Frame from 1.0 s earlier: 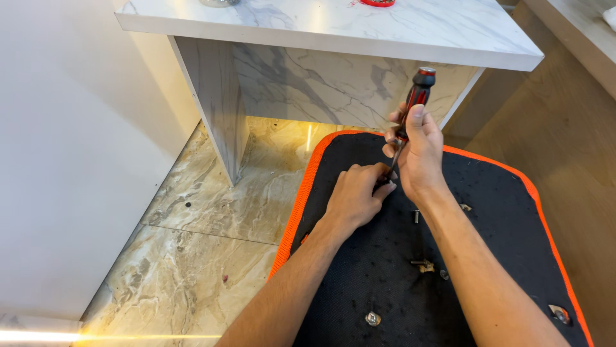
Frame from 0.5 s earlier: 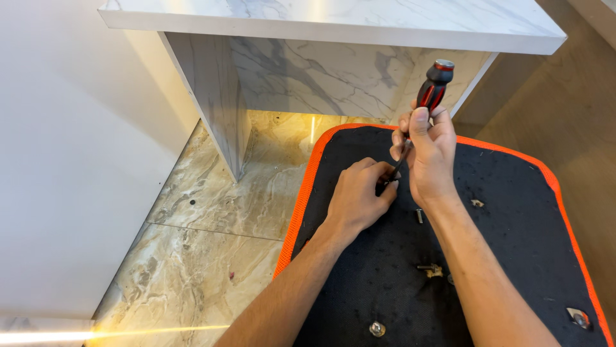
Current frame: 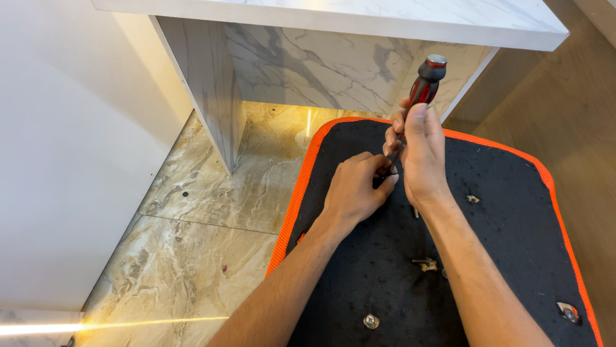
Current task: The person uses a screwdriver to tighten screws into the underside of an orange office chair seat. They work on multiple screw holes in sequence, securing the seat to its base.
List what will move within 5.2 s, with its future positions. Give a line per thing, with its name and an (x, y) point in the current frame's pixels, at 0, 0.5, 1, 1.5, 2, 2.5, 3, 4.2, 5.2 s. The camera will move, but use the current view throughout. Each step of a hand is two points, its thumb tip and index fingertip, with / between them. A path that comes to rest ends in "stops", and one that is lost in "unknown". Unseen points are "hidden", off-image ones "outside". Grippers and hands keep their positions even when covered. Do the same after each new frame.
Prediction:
red and black screwdriver: (417, 104) (422, 108) (418, 107) (421, 107) (426, 100) (438, 104) (423, 102) (418, 106) (425, 105)
right hand: (425, 105)/(400, 103) (430, 107)/(403, 102) (432, 108)/(400, 102) (426, 112)/(404, 101) (423, 85)/(436, 37) (424, 99)/(459, 45) (411, 103)/(433, 39) (405, 107)/(434, 49) (412, 106)/(446, 44)

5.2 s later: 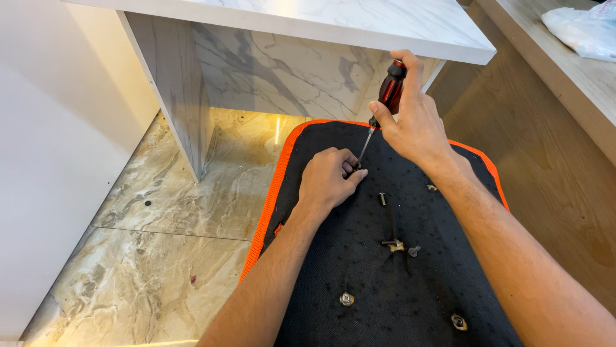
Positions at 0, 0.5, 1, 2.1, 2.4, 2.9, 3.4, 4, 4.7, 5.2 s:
red and black screwdriver: (384, 104) (368, 103) (369, 100) (378, 107) (375, 107) (384, 110) (396, 110) (377, 108) (389, 107) (394, 109)
left hand: (364, 175)/(355, 168) (366, 176)/(352, 169) (360, 175)/(351, 168) (353, 173)/(353, 163) (362, 176)/(358, 164) (372, 174)/(370, 165) (368, 171)/(370, 159) (366, 173)/(366, 166) stops
right hand: (373, 104)/(399, 52) (356, 116)/(373, 60) (357, 106)/(373, 54) (367, 120)/(390, 62) (359, 116)/(373, 59) (377, 128)/(389, 64) (382, 123)/(414, 63) (364, 120)/(380, 61) (378, 119)/(398, 65) (381, 125)/(408, 69)

